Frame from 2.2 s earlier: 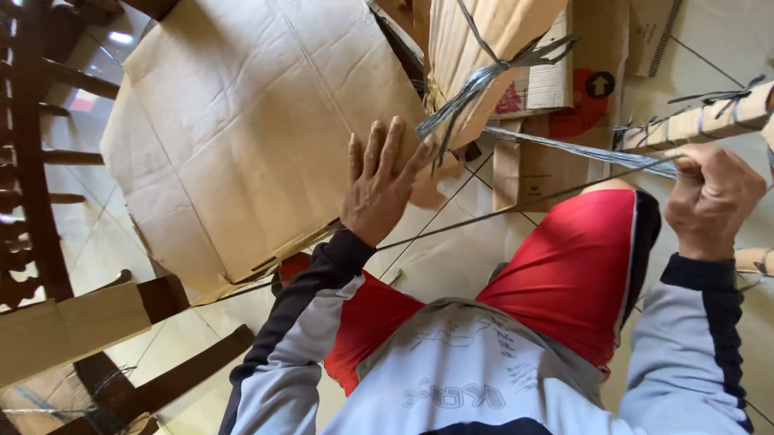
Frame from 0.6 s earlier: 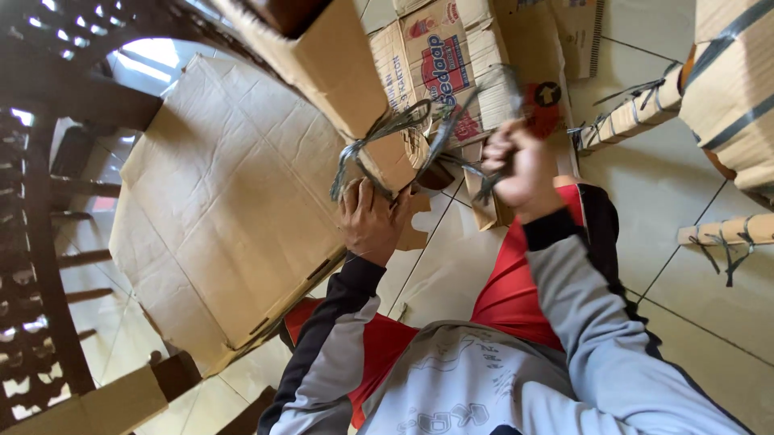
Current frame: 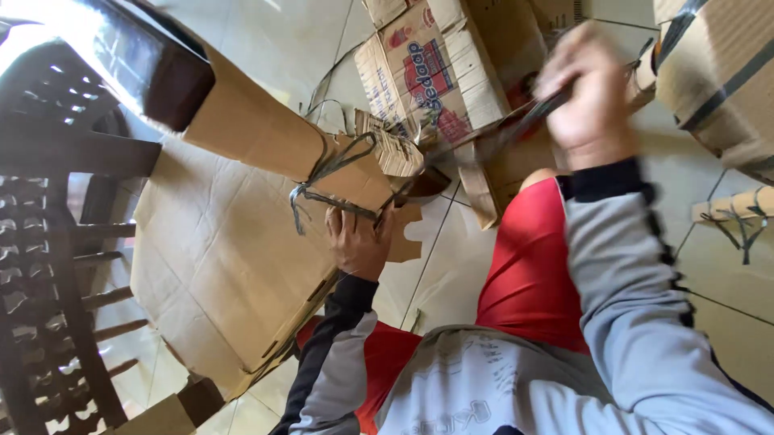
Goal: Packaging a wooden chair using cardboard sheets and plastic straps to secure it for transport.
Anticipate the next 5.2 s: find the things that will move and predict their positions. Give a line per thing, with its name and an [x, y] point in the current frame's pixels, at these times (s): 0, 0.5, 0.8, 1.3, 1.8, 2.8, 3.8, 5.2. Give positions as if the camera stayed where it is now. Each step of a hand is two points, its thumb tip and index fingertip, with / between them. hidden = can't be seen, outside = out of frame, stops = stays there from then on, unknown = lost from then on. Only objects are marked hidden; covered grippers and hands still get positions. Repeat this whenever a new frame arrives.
dark plastic strap: [490, 130] [529, 99] [542, 95] [450, 152] [424, 158] [315, 154] [266, 193] [175, 239]
left hand: [391, 203]/[372, 203] [389, 209]/[370, 205] [394, 206]/[373, 199] [386, 208]/[364, 201] [382, 205]/[364, 207] [267, 185]/[242, 175] [207, 228]/[189, 231] [159, 284]/[172, 277]
right hand: [575, 34]/[573, 52] outside outside [441, 73]/[441, 72] [413, 132]/[403, 111] [418, 115]/[407, 103] [414, 177]/[405, 159] [168, 170]/[179, 175]

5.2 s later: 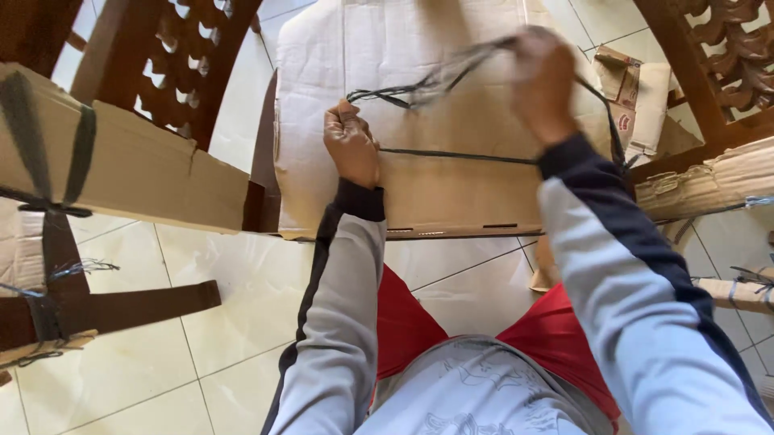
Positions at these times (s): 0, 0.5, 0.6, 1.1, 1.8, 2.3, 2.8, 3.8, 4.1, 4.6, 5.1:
dark plastic strap: [417, 91] [381, 100] [371, 115] [386, 131] [380, 129] [389, 118] [385, 111] [365, 133] [350, 139] [345, 139] [297, 139]
left hand: [339, 102]/[354, 109] [347, 116]/[345, 113] [352, 123]/[344, 119] [329, 114]/[334, 124] [347, 127]/[340, 119] [337, 105]/[345, 109] [327, 103]/[340, 121] [322, 176]/[309, 155] [332, 231]/[339, 229] [320, 270]/[333, 274] [337, 262]/[347, 261]
right hand: [511, 48]/[507, 60] [291, 159]/[279, 157] [298, 154]/[282, 148] [464, 95]/[476, 100] [477, 89]/[456, 83] [491, 62]/[512, 8] [407, 122]/[409, 129] [382, 139]/[388, 139] [375, 139]/[379, 141] [369, 144]/[365, 144] [371, 141]/[367, 143]

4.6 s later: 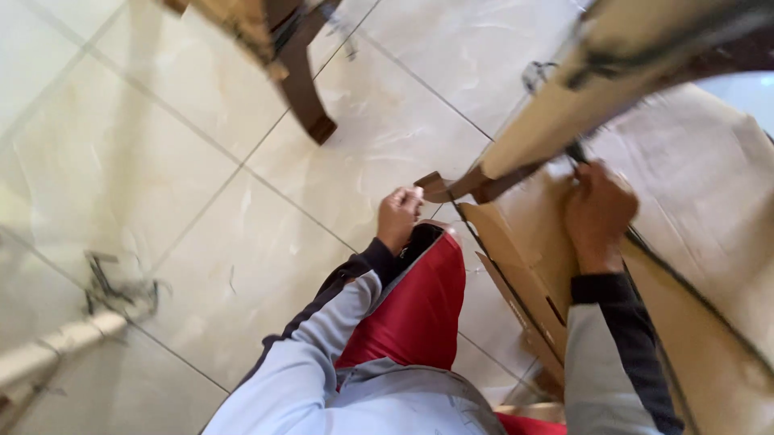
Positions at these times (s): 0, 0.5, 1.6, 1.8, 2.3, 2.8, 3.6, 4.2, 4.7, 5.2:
dark plastic strap: [578, 155] [552, 107] [527, 112] [526, 102] [512, 106] [445, 135] [518, 221] [573, 289] [608, 262] [634, 239]
left hand: [418, 193]/[420, 206] [427, 201]/[428, 209] [512, 98]/[527, 107] [506, 83]/[517, 100] [461, 74]/[464, 102] [342, 158]/[354, 180] [474, 293]/[473, 287] [470, 302]/[462, 294] [482, 304]/[471, 300] [485, 305]/[471, 299]
right hand: [583, 180]/[581, 177] [595, 184]/[589, 180] [580, 180]/[581, 184] [584, 170]/[579, 168] [578, 140]/[576, 143] [574, 131]/[588, 124] [544, 293]/[514, 256] outside/[770, 414] [684, 276]/[732, 280] [747, 301]/outside

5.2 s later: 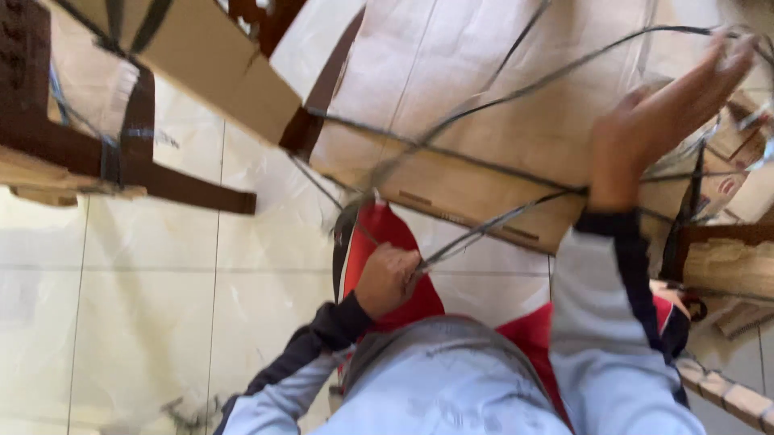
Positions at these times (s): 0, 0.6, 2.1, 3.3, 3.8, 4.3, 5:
dark plastic strap: [484, 133] [511, 168] [605, 88] [603, 108] [605, 100] [634, 91] [583, 101]
left hand: [427, 272]/[412, 276] [428, 257]/[410, 263] [475, 55]/[483, 82] [589, 46]/[586, 63] [595, 53]/[587, 76] [590, 81]/[585, 81] [567, 8]/[582, 25]
right hand: [627, 95]/[698, 60] [488, 166]/[498, 160] [567, 128]/[561, 156] [625, 111]/[607, 114] [653, 58]/[634, 63] [638, 38]/[616, 51] [611, 45]/[596, 63]

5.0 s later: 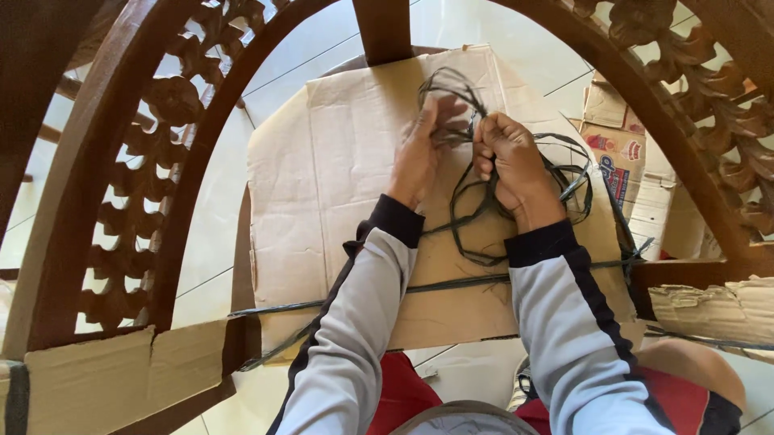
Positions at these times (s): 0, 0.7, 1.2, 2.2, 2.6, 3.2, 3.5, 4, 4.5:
dark plastic strap: [484, 175] [448, 172] [464, 180] [444, 174] [441, 169] [444, 167] [462, 162] [424, 115] [420, 102]
left hand: [426, 99]/[449, 102] [346, 99]/[358, 122] [444, 115]/[456, 120] [423, 112]/[434, 114] [373, 108]/[378, 129] [359, 105]/[362, 114] [376, 103]/[364, 86] [369, 104]/[363, 89] [351, 76]/[340, 66]
right hand: [484, 117]/[479, 136] [528, 97]/[523, 118] [477, 113]/[475, 129] [467, 127]/[463, 148] [474, 118]/[469, 143] [473, 135]/[466, 140] [517, 85]/[510, 89] [439, 11]/[434, 14] [437, 16]/[428, 19]

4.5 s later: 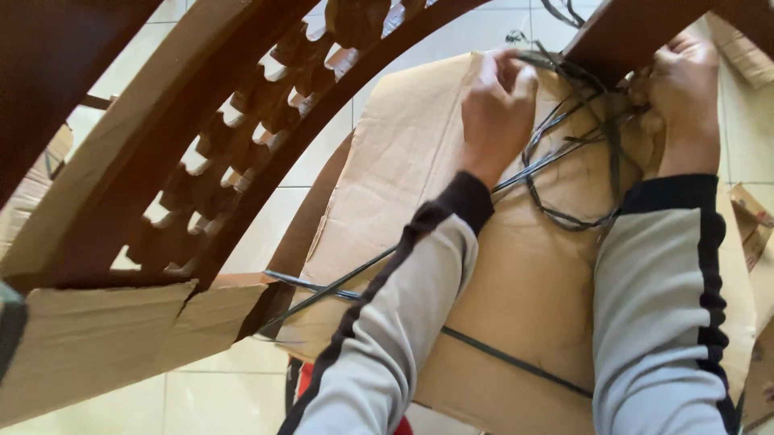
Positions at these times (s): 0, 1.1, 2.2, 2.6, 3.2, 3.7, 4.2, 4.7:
dark plastic strap: [574, 139] [584, 121] [521, 213] [524, 273] [472, 403] [474, 404] [474, 394] [464, 401]
left hand: [529, 74]/[518, 54] [405, 33]/[415, 44] [468, 355]/[480, 349] [495, 369]/[480, 379] outside outside outside outside
right hand: [650, 44]/[637, 43] [696, 31]/[687, 19] [539, 138]/[512, 133] [404, 279]/[363, 252] [537, 174]/[560, 123] [552, 127]/[563, 88] [633, 114]/[634, 73] [561, 116]/[551, 67]

